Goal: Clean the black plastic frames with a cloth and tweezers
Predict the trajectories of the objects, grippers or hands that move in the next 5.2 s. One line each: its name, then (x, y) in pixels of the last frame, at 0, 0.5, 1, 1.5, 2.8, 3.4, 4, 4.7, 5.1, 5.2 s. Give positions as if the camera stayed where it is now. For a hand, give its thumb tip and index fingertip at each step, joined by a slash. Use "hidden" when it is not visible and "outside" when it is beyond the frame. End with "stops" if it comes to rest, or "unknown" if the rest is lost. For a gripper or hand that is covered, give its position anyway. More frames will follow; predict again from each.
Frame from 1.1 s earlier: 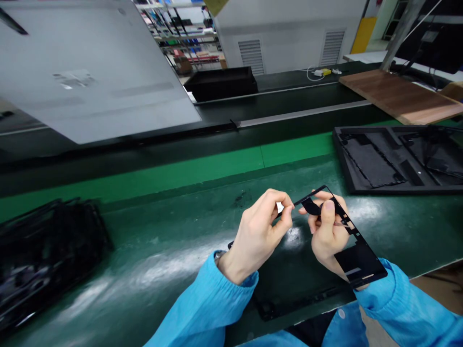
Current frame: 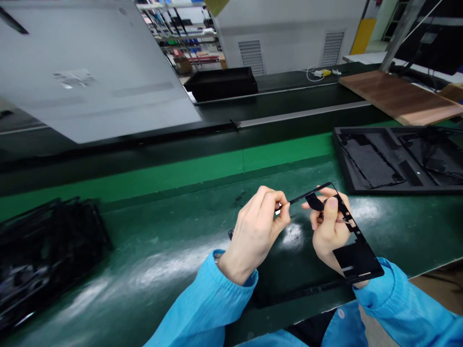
black plastic frame: (304, 250) (302, 251) (303, 250) (302, 250) (305, 247) (313, 249) (313, 252) (315, 251) (315, 256) (315, 256)
left hand: (284, 203)/(286, 208) (286, 206)/(287, 209) (292, 207)/(290, 207) (287, 204)/(289, 210) (282, 202)/(284, 206) (290, 209)/(294, 212) (295, 211)/(297, 213) (296, 211)/(296, 212) (299, 214)/(301, 217) (299, 214)/(299, 219)
right hand: (333, 197)/(320, 195) (329, 200)/(317, 197) (332, 199)/(320, 196) (332, 199)/(319, 196) (337, 194)/(322, 193) (316, 196)/(304, 200) (311, 205)/(303, 204) (323, 200)/(311, 203) (315, 209)/(305, 208) (313, 210)/(304, 209)

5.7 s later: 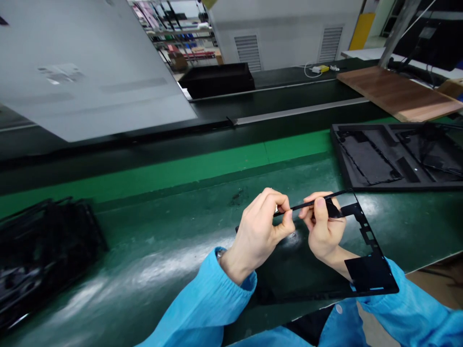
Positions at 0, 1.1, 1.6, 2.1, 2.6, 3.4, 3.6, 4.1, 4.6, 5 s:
thin metal tweezers: hidden (334, 221) (334, 223) (337, 218) (337, 217) (341, 215) (340, 215) (339, 220) (341, 216) (339, 215)
left hand: (286, 209)/(287, 214) (289, 213)/(289, 219) (294, 216)/(296, 217) (283, 210)/(287, 215) (291, 210)/(292, 214) (285, 207)/(287, 213) (283, 205)/(284, 208) (292, 209)/(294, 214) (286, 207)/(288, 212) (293, 212)/(294, 215)
right hand: (320, 197)/(307, 202) (318, 198)/(306, 204) (319, 201)/(305, 204) (323, 195)/(309, 201) (322, 195)/(310, 201) (329, 193)/(314, 199) (328, 192)/(314, 198) (325, 197)/(311, 202) (328, 193)/(315, 199) (327, 194)/(312, 202)

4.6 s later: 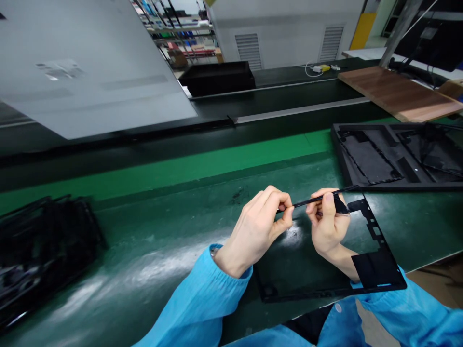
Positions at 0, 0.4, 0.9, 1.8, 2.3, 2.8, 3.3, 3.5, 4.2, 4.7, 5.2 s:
black plastic frame: (320, 247) (322, 249) (324, 247) (323, 246) (326, 249) (321, 238) (328, 239) (330, 238) (330, 239) (340, 234) (339, 238)
thin metal tweezers: (341, 215) (340, 215) (343, 210) (343, 210) (343, 208) (334, 211) (326, 214) (328, 213) (326, 215) (335, 209) (331, 214)
left hand: (286, 206)/(289, 211) (294, 211)/(295, 214) (285, 206)/(286, 209) (282, 205)/(286, 212) (282, 211)/(285, 213) (287, 204)/(285, 208) (280, 200)/(280, 202) (278, 198)/(280, 202) (292, 211)/(297, 208) (279, 201)/(284, 207) (294, 209)/(298, 210)
right hand: (329, 192)/(316, 198) (328, 193)/(313, 201) (332, 189)/(316, 196) (333, 187)/(318, 196) (333, 186)/(317, 194) (294, 202)/(285, 204) (308, 195)/(293, 202) (311, 195)/(295, 201) (308, 197)/(294, 204) (322, 189)/(305, 199) (319, 193)/(303, 202)

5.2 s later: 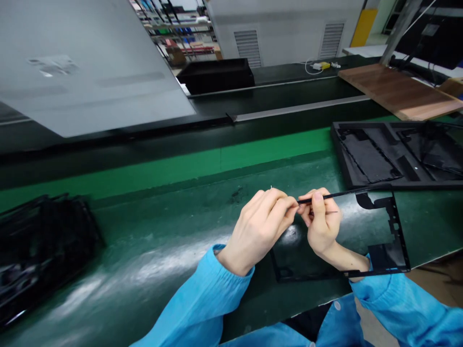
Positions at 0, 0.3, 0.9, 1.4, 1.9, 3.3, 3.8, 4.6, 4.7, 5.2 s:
black plastic frame: (338, 237) (338, 238) (339, 234) (340, 236) (341, 237) (344, 234) (345, 236) (345, 233) (342, 235) (387, 316)
thin metal tweezers: (331, 213) (328, 219) (332, 212) (333, 212) (333, 212) (338, 208) (341, 212) (339, 203) (338, 204) (341, 281)
left hand: (293, 208)/(297, 209) (292, 206)/(297, 211) (288, 208)/(291, 212) (280, 205)/(284, 209) (290, 207)/(291, 205) (286, 206)/(284, 208) (286, 203)/(288, 205) (273, 204)/(275, 212) (271, 207)/(271, 215) (272, 266)/(272, 270)
right hand: (318, 192)/(302, 201) (314, 197)/(299, 205) (320, 190)/(304, 201) (321, 190)/(305, 200) (321, 190)/(305, 199) (329, 186)/(311, 197) (331, 188)/(313, 199) (333, 183)/(313, 196) (331, 183)/(311, 196) (310, 259)/(302, 266)

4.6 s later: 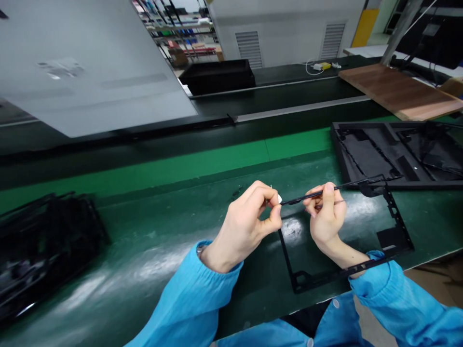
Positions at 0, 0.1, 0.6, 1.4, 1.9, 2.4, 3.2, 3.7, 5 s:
black plastic frame: (343, 231) (339, 234) (382, 312) outside outside outside outside outside outside
thin metal tweezers: (338, 202) (337, 203) (338, 278) outside outside outside outside outside outside
left hand: (273, 203)/(274, 210) (271, 206)/(270, 213) (271, 262)/(271, 267) outside outside outside outside outside/(305, 343) (311, 341)/(314, 344)
right hand: (331, 183)/(312, 195) (330, 182)/(310, 195) (308, 256)/(300, 263) (331, 333)/(323, 333) outside outside (342, 342)/(334, 335) (342, 331)/(335, 326) (339, 317)/(334, 316)

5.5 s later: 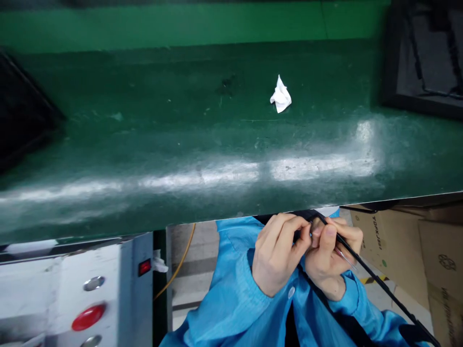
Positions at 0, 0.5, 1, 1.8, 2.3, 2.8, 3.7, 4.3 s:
black plastic frame: (358, 294) (362, 286) (368, 292) (359, 289) (360, 281) (369, 286) (359, 283) (391, 249)
thin metal tweezers: (341, 254) (350, 242) (346, 245) (344, 242) (351, 235) (363, 245) (350, 226) (351, 187)
left hand: (302, 224)/(307, 229) (298, 224)/(300, 232) (303, 225)/(304, 231) (304, 214)/(308, 219) (306, 213)/(307, 218) (311, 216)/(314, 219) (300, 198)/(302, 203) (287, 202)/(292, 207)
right hand: (328, 228)/(328, 226) (335, 214)/(333, 217) (334, 216)/(332, 218) (331, 215)/(329, 218) (341, 209)/(334, 195) (354, 214)/(338, 201) (331, 200)/(325, 188) (318, 166)/(313, 172)

